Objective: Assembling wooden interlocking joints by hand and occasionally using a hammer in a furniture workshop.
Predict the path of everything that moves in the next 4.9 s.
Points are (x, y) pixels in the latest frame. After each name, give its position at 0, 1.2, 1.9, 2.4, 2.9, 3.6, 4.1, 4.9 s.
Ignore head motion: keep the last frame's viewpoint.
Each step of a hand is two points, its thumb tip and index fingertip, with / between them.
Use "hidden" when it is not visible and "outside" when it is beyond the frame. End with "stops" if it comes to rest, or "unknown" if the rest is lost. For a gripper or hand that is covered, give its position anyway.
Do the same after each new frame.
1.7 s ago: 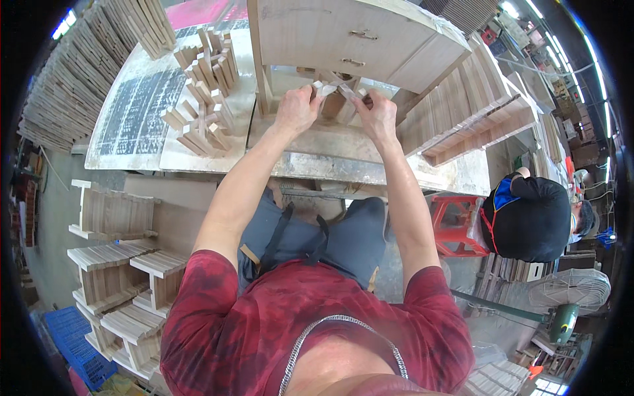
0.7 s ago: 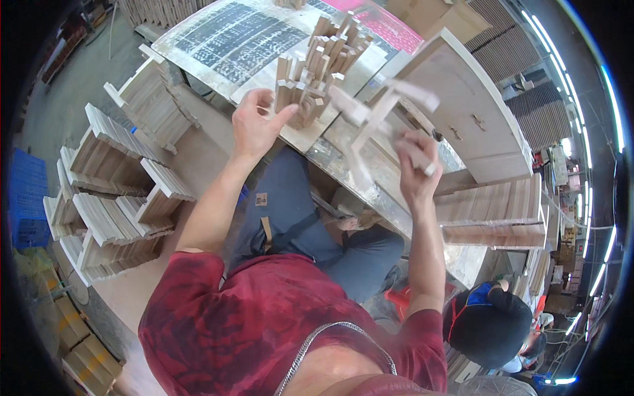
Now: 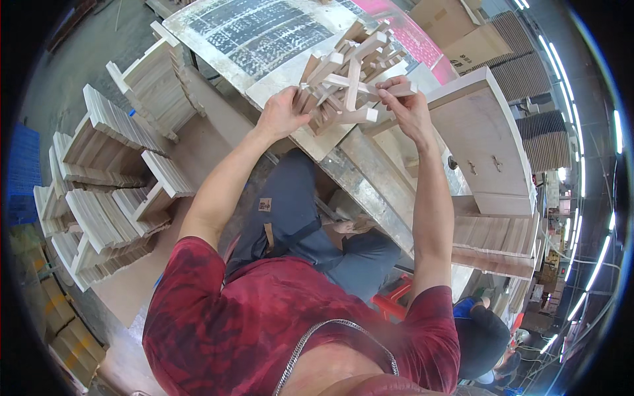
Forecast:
wooden cross-shaped frame assembly: (353, 86) (349, 81) (347, 78) (337, 88) (341, 88) hidden hidden hidden
H-shaped wooden piece: hidden hidden hidden hidden hidden hidden (535, 259) (462, 264)
stack of nested wooden crosses: (325, 99) (325, 101) (327, 101) (326, 101) (330, 100) (340, 91) (322, 88) (326, 95)
left hand: (309, 115)/(299, 95) (309, 117)/(298, 97) (307, 116)/(298, 96) (322, 130)/(299, 90) (325, 119)/(297, 83) (320, 116)/(304, 90) (301, 106)/(291, 86) (185, 186)/(180, 173)
right hand: (381, 91)/(383, 89) (375, 84)/(377, 83) (373, 81)/(373, 83) (376, 84)/(370, 94) (373, 88)/(370, 93) (383, 137)/(397, 119) (529, 269)/(540, 257) (463, 258)/(472, 252)

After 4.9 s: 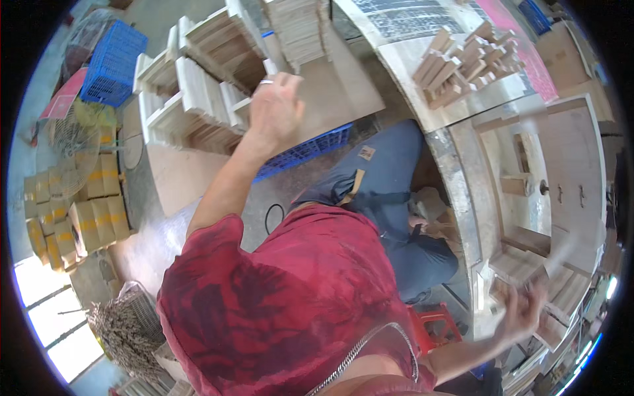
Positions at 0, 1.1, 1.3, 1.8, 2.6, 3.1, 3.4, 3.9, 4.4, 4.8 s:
H-shaped wooden piece: (515, 295) (458, 225) (459, 221) (466, 218) (514, 206) (521, 182) (524, 185) (507, 191) (520, 108) (496, 54)
H-shaped wooden piece: (269, 77) (455, 205) (455, 203) (458, 200) (511, 214) (523, 189) (525, 193) (502, 185) (527, 115) (487, 46)
left hand: (296, 97)/(296, 84) (443, 223)/(440, 213) (445, 219)/(442, 211) (454, 218)/(459, 207) (490, 199)/(491, 184) (509, 176)/(505, 166) (511, 177)/(508, 168) (492, 170)/(486, 170) (415, 80)/(405, 66) (431, 89)/(422, 58)
right hand: (519, 288)/(529, 286) (438, 226)/(446, 221) (439, 226)/(444, 220) (457, 215)/(459, 206) (497, 225)/(500, 227) (515, 201)/(516, 207) (515, 201)/(515, 207) (503, 238)/(516, 217) (540, 145)/(552, 145) (529, 72)/(534, 73)

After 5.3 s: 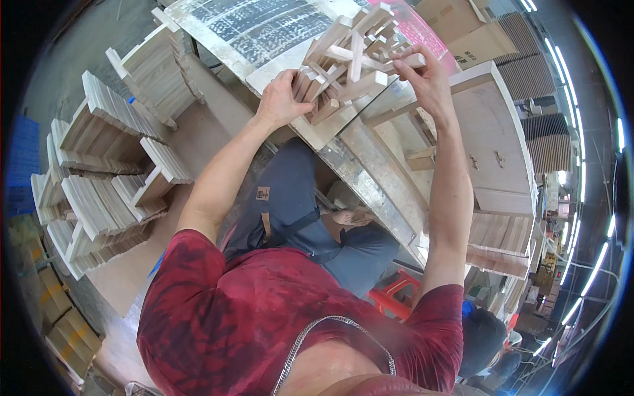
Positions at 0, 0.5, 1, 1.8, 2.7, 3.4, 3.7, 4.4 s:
H-shaped wooden piece: (356, 58) (354, 65) (353, 67) (348, 68) (349, 78) (341, 85) (340, 84) hidden
H-shaped wooden piece: (366, 62) (344, 61) (342, 65) (337, 64) (356, 85) (349, 92) (348, 92) hidden
left hand: (310, 103)/(297, 72) (311, 103)/(297, 73) (312, 105)/(298, 75) (314, 108)/(299, 76) (319, 114)/(300, 77) (321, 127)/(304, 80) (330, 121)/(302, 78) (319, 116)/(306, 74)
right hand: (395, 61)/(400, 58) (389, 66)/(394, 64) (388, 72)/(389, 70) (381, 78)/(385, 76) (378, 67)/(384, 78) (376, 85)/(383, 96) (377, 87)/(385, 95) (329, 91)/(332, 85)

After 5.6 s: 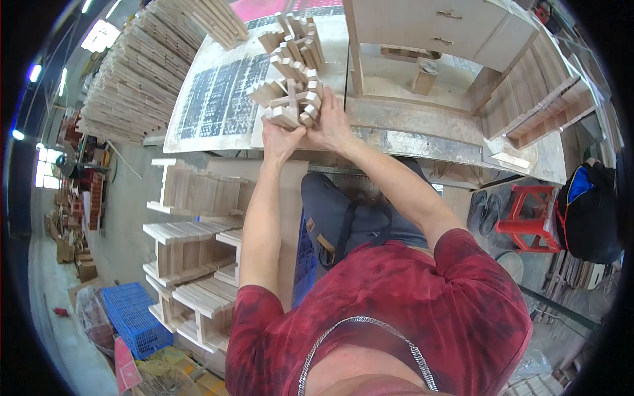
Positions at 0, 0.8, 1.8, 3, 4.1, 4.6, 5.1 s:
stack of nested wooden crosses: (288, 99) (214, 107) (194, 66) (250, 39) (271, 40) (269, 36) (278, 37)
stack of nested wooden crosses: (295, 46) (292, 48) (288, 48) (290, 74) (278, 83) (284, 88) (279, 87)
left hand: (302, 127)/(275, 113) (232, 130)/(208, 125) (199, 92)/(186, 77) (226, 72)/(226, 48) (244, 54)/(251, 33) (245, 57)/(254, 35) (246, 58)/(256, 40)
right hand: (307, 125)/(327, 88) (309, 74)/(329, 48) (300, 70)/(319, 44) (302, 97)/(311, 67) (297, 99)/(307, 71) (306, 99)/(312, 67) (303, 101)/(309, 73)

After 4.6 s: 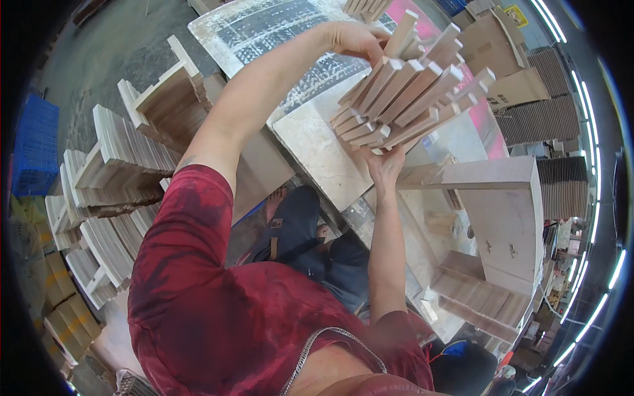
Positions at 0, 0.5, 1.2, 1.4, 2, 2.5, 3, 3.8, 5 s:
stack of nested wooden crosses: (416, 79) (414, 83) (397, 79) (392, 70) (385, 65) (382, 72) (383, 73) (386, 73) (394, 66)
stack of nested wooden crosses: (369, 129) (363, 125) (356, 126) (362, 125) (358, 121) (355, 118) stops
left hand: (380, 66)/(405, 57) (373, 61)/(396, 55) (369, 55)/(384, 53) (362, 43)/(378, 43) (355, 65)/(366, 48) (357, 64)/(370, 47) (360, 63)/(368, 48) (362, 74)/(369, 54) (354, 30)/(370, 36)
right hand: (361, 143)/(394, 125) (358, 142)/(388, 127) (352, 149)/(393, 132) (358, 140)/(403, 124) (366, 133)/(388, 103) (345, 134)/(379, 125) (334, 113)/(385, 121) (339, 112)/(384, 119) (424, 103)/(418, 88)

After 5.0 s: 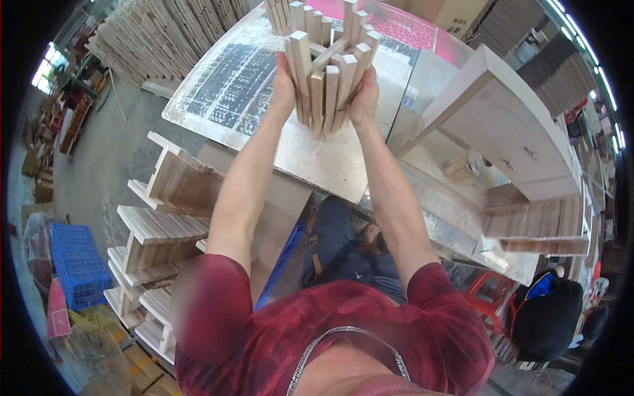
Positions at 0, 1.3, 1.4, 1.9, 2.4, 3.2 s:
stack of nested wooden crosses: (327, 57) (342, 61) (335, 58) (332, 59) (329, 60) (311, 56)
left hand: (272, 52)/(295, 46) (285, 109)/(286, 109) (310, 130)/(299, 125) (336, 127)/(313, 121) (335, 124)/(285, 97) (268, 72)/(281, 60)
right hand: (370, 70)/(361, 61) (379, 87)/(361, 76) (377, 85)/(358, 74) (370, 81)/(354, 73) (368, 82)/(350, 72) (349, 90)/(355, 76)

